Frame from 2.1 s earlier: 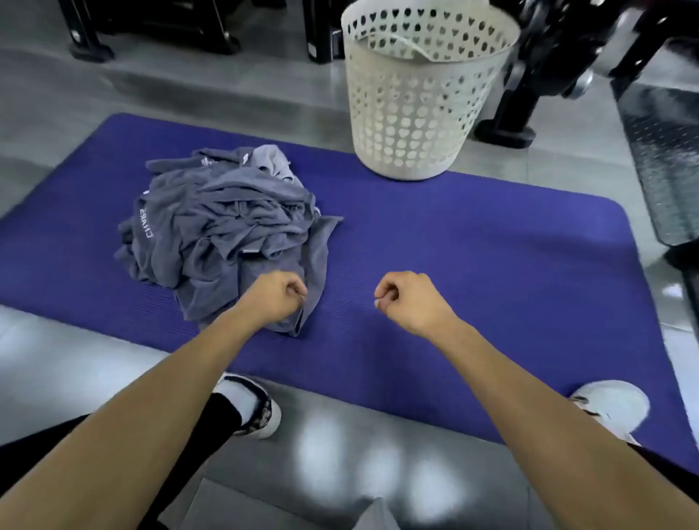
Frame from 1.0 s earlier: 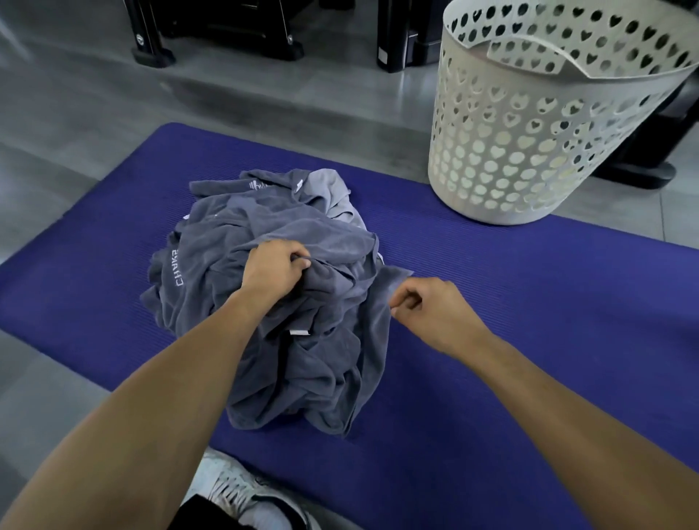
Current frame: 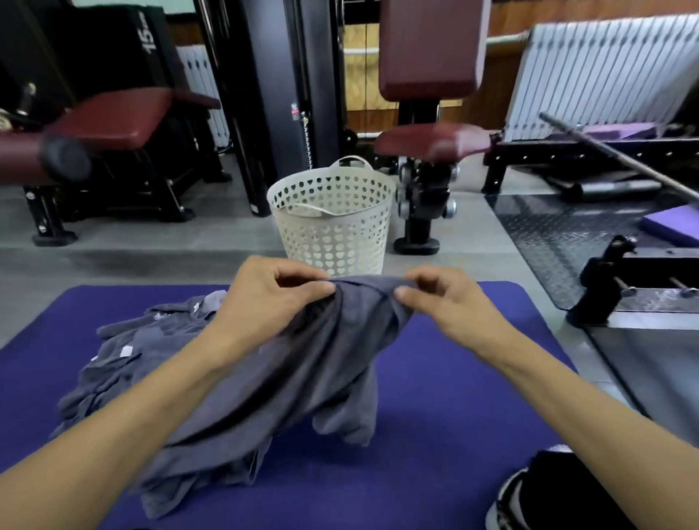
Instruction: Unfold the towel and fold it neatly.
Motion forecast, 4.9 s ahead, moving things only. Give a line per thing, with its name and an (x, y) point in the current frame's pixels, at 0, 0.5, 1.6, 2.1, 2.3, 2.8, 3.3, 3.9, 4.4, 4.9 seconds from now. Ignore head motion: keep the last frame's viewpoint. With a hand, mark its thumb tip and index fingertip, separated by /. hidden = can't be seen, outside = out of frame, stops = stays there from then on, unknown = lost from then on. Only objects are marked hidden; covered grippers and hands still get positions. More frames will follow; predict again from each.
dark gray towel with white logo: (300, 366) (407, 402) (391, 436) (406, 441) (403, 441) (379, 436) (403, 439) (383, 428) (396, 444) (388, 434)
left hand: (332, 285)/(332, 279) (365, 304)/(370, 305) (372, 304)/(369, 301) (399, 330)/(406, 320) (380, 311)/(386, 309) (345, 305)/(342, 306) (401, 342)/(405, 303) (343, 308)/(342, 315) (402, 346)/(405, 331) (353, 301)/(354, 305)
right hand: (395, 293)/(391, 295) (427, 293)/(424, 302) (396, 341)/(400, 338) (407, 319)/(402, 320) (402, 334)/(402, 321) (394, 341)/(395, 347) (409, 317)/(399, 322) (418, 333)/(421, 344) (410, 337)/(398, 342) (434, 358)/(433, 363)

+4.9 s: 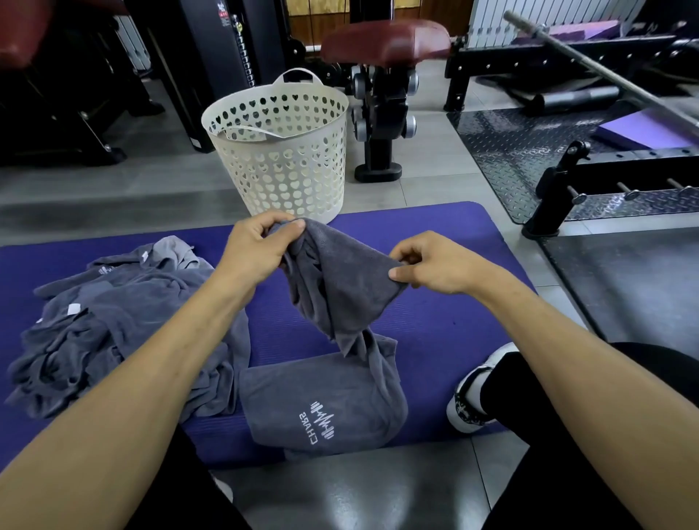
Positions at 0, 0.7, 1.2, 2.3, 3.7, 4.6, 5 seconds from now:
dark gray towel with white logo: (349, 350) (358, 352) (354, 354) outside outside (319, 263) (352, 367)
left hand: (302, 222)/(303, 226) (333, 246)/(323, 246) (298, 230)/(295, 239) unknown
right hand: (391, 273)/(391, 278) (393, 218)/(391, 218) (401, 228)/(393, 229) unknown

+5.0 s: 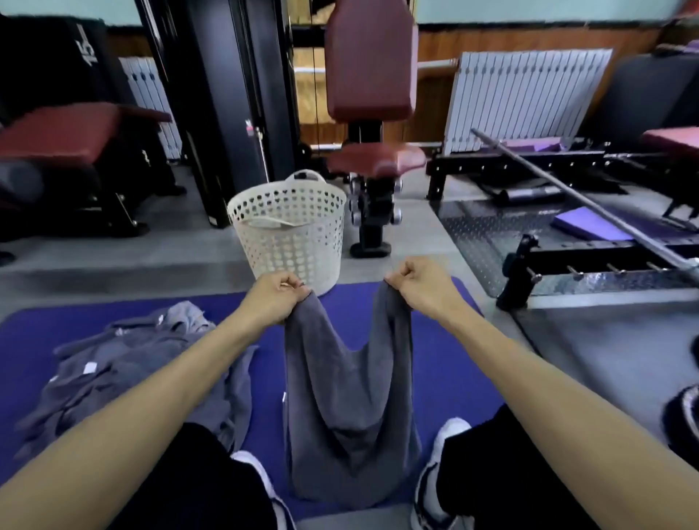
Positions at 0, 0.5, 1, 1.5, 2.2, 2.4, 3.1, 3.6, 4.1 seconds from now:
left hand: (307, 288)/(302, 295) (295, 357)/(292, 359) (298, 367)/(298, 364) (309, 361)/(304, 360) (287, 356)/(287, 359) (305, 368)/(299, 370) (287, 362)/(287, 361) (290, 366)/(290, 361) (315, 361)/(313, 361)
right hand: (387, 273)/(401, 288) (364, 342)/(370, 346) (339, 352)/(340, 357) (327, 358)/(328, 361) (321, 352)/(321, 352) (322, 357)/(322, 357) (330, 365)/(327, 366) (330, 365)/(327, 364) (343, 359)/(345, 357)

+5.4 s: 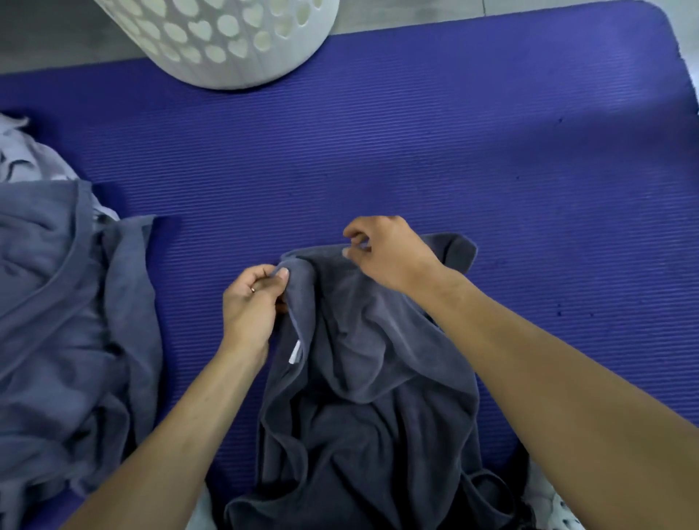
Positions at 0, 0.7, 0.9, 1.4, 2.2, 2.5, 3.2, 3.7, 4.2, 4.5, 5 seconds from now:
dark gray towel with white logo: (371, 388) (396, 385) (398, 384) (400, 389) (402, 389) (404, 425) hidden hidden hidden hidden outside
left hand: (286, 270)/(285, 270) (398, 256)/(395, 257) (402, 253)/(398, 255) (401, 258)/(397, 258) (398, 259)/(396, 258) (382, 263)/(381, 266) unknown
right hand: (345, 248)/(345, 235) (480, 235)/(474, 243) (487, 245)/(481, 256) (480, 255)/(481, 262) (471, 249)/(473, 260) (485, 242)/(481, 262) unknown

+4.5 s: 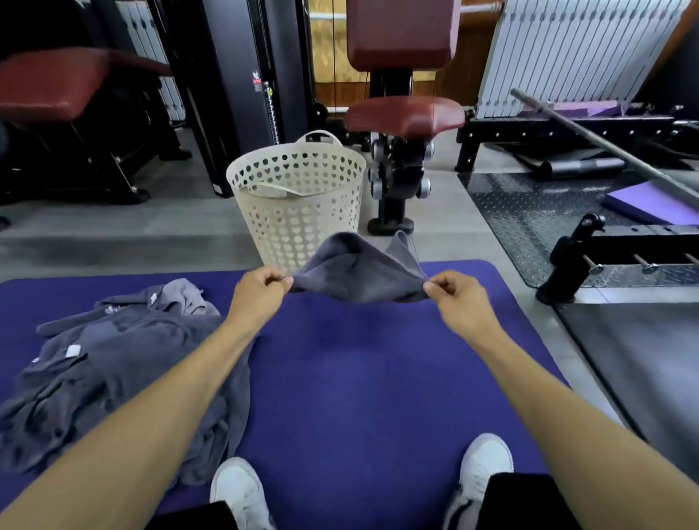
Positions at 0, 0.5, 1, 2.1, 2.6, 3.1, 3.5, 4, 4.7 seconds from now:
dark gray towel with white logo: (356, 271) (351, 420) (350, 414) (371, 401) (369, 401) (375, 399) (370, 370) (384, 336) (361, 379)
left hand: (288, 281)/(290, 287) (288, 389)/(286, 397) (393, 423)/(394, 411) (403, 354)/(404, 359) (422, 365)/(421, 359) (415, 352)/(413, 349) (372, 306)/(371, 307) (319, 275)/(316, 280) (298, 319)/(294, 310)
right hand: (428, 284)/(427, 293) (416, 399)/(420, 410) (411, 419)/(404, 416) (432, 424)/(442, 438) (436, 441)/(443, 452) (449, 434)/(454, 449) (455, 374)/(454, 384) (437, 284)/(449, 292) (442, 314)/(444, 322)

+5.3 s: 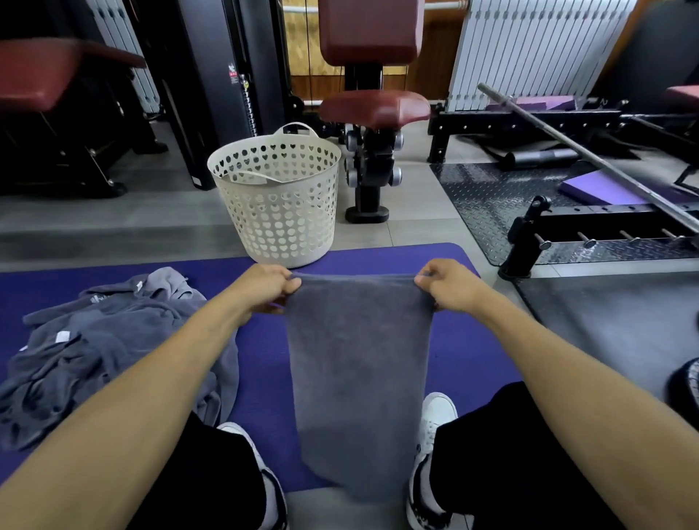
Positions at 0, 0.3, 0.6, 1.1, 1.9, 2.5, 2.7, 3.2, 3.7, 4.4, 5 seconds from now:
dark gray towel with white logo: (357, 377) (346, 317) (337, 264) (339, 383) (339, 377) (340, 375) (341, 373) (366, 311) (404, 264) (404, 283) (402, 288)
left hand: (298, 282)/(297, 285) (292, 257)/(290, 256) (288, 272)/(288, 271) (291, 396)/(286, 402) (306, 346)/(303, 347) (315, 353)/(309, 346) (313, 350)/(313, 342) (335, 307)/(334, 310) (374, 263)/(376, 260) (388, 293)/(389, 284) (393, 290)/(389, 276)
right hand: (416, 276)/(420, 285) (396, 248)/(400, 253) (390, 264)/(394, 270) (391, 385)/(393, 392) (372, 339)/(374, 342) (368, 347)/(371, 343) (369, 346)/(368, 343) (404, 306)/(407, 310) (438, 265)/(436, 265) (424, 296)/(425, 283) (412, 292)/(415, 281)

